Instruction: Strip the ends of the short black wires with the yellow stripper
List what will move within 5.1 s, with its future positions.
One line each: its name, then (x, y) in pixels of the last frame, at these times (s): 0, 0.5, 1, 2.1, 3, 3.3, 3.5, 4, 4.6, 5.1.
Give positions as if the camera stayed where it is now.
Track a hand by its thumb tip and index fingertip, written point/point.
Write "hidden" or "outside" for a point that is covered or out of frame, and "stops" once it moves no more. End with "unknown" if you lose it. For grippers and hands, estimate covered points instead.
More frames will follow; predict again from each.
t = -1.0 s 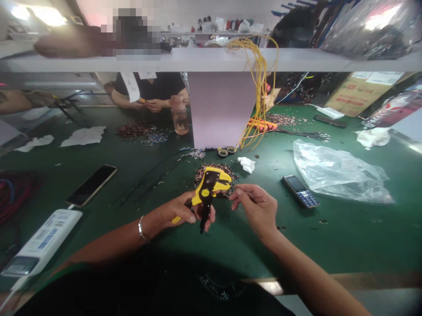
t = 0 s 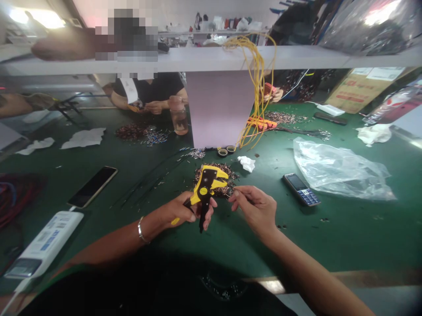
left hand: (195, 223)/(215, 207) (196, 223)/(212, 210) (195, 223)/(211, 211) (200, 219)/(207, 212) (202, 216)/(203, 209) (199, 219)/(212, 207) (198, 220)/(214, 207) (200, 217)/(215, 207) (201, 215)/(213, 210) (202, 219)/(209, 213)

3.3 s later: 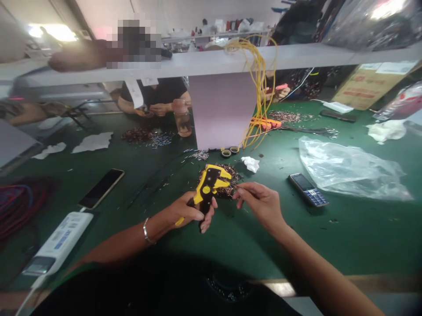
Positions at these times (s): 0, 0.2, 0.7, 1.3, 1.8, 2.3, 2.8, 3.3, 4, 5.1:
yellow and black wire stripper: (207, 190) (207, 192) (207, 193) (207, 193) (205, 194) (205, 194) (204, 194) (200, 184) (204, 187) (206, 194)
left hand: (202, 219)/(214, 207) (201, 220)/(217, 207) (203, 217)/(217, 207) (203, 215)/(216, 210) (205, 219)/(212, 214) (205, 220)/(209, 214) (206, 222)/(207, 215) (200, 212)/(208, 203) (192, 215)/(217, 197) (196, 221)/(217, 211)

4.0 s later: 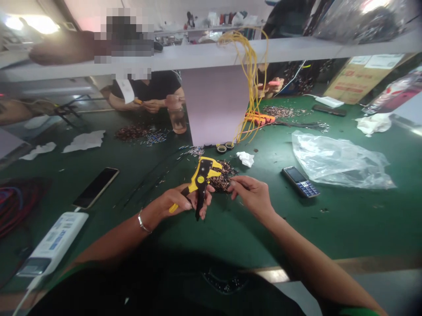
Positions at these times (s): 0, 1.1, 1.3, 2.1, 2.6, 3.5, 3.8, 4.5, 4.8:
yellow and black wire stripper: (200, 182) (203, 189) (203, 189) (203, 188) (202, 188) (193, 175) (199, 178) (199, 179) (196, 175)
short black wire: (228, 179) (226, 182) (227, 182) (227, 181) (227, 182) (224, 185) (213, 196) (213, 198) (217, 191)
left hand: (189, 210)/(213, 191) (194, 215)/(214, 205) (196, 215)/(212, 207) (198, 213)/(209, 209) (202, 214)/(208, 209) (195, 199)/(204, 190) (207, 199)/(207, 187) (205, 198)/(203, 190) (197, 197)/(205, 186)
right hand: (232, 183)/(229, 184) (232, 187)/(226, 189) (232, 186)/(227, 187) (233, 186)/(226, 187) (233, 186)/(228, 189) (228, 188)/(225, 190) (220, 199)/(217, 203) (220, 202)/(219, 209) (222, 193)/(223, 196)

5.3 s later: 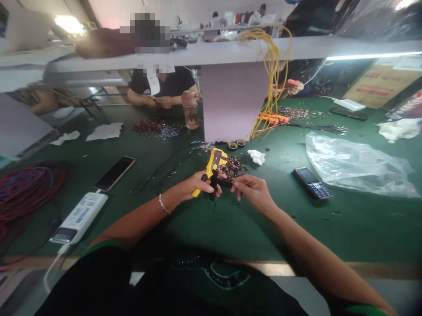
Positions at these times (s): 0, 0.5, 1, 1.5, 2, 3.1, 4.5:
yellow and black wire stripper: (213, 169) (216, 171) (215, 173) (207, 169) (205, 172) (213, 179) (206, 175)
short black wire: (228, 182) (225, 188) (222, 193) (212, 189) (211, 190) (217, 196) (229, 187)
left hand: (212, 192)/(224, 176) (217, 191)/(225, 182) (223, 190)/(228, 183) (215, 180)/(222, 175) (204, 197)/(217, 180) (211, 209)/(219, 192) (203, 197)/(211, 198)
right hand: (233, 183)/(234, 185) (228, 190)/(227, 190) (222, 197)/(223, 195) (213, 192)/(216, 190) (212, 190)/(216, 191) (218, 199)/(220, 201) (228, 186)/(231, 187)

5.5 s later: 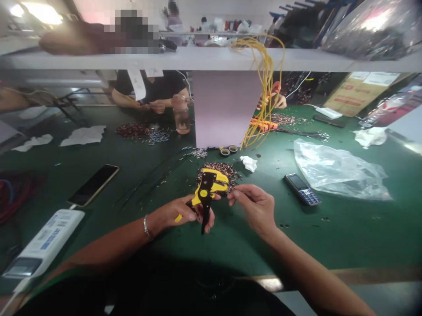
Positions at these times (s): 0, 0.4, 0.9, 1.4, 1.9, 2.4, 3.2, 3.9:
yellow and black wire stripper: (204, 194) (204, 195) (204, 195) (205, 196) (205, 196) (206, 196) (205, 192) (212, 200)
short black wire: (229, 189) (228, 191) (229, 191) (228, 192) (228, 192) (229, 192) (229, 191) (220, 200)
left hand: (196, 220)/(221, 199) (195, 218)/(220, 200) (195, 217)/(219, 200) (196, 217)/(219, 201) (195, 219)/(218, 206) (195, 221)/(216, 212) (194, 221)/(215, 204) (204, 217)/(212, 203)
right hand: (235, 193)/(235, 191) (232, 194)/(232, 193) (232, 194)/(232, 194) (232, 195)/(232, 196) (232, 195)/(231, 195) (232, 196)/(231, 197) (231, 196)/(229, 197) (220, 205)/(220, 209)

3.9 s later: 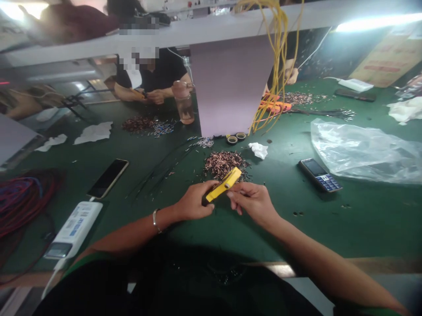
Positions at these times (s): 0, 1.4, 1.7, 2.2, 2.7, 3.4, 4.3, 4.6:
yellow and black wire stripper: (220, 189) (221, 195) (220, 193) (220, 192) (217, 185) (218, 185) (207, 174) (208, 175)
short black wire: (228, 189) hidden hidden (233, 197) (226, 188) (227, 187) (227, 182) (225, 182)
left hand: (211, 206)/(220, 192) (208, 205)/(214, 194) (207, 203)/(213, 195) (208, 202)/(210, 199) (211, 201)/(212, 198) (212, 202)/(212, 198) (211, 188)/(215, 184) (210, 190)/(217, 187)
right hand: (227, 194)/(228, 198) (227, 200)/(231, 203) (227, 200)/(231, 204) (227, 198)/(231, 202) (226, 192)/(226, 192) (226, 191)/(227, 193) (230, 183)/(230, 183) (229, 184)/(229, 185)

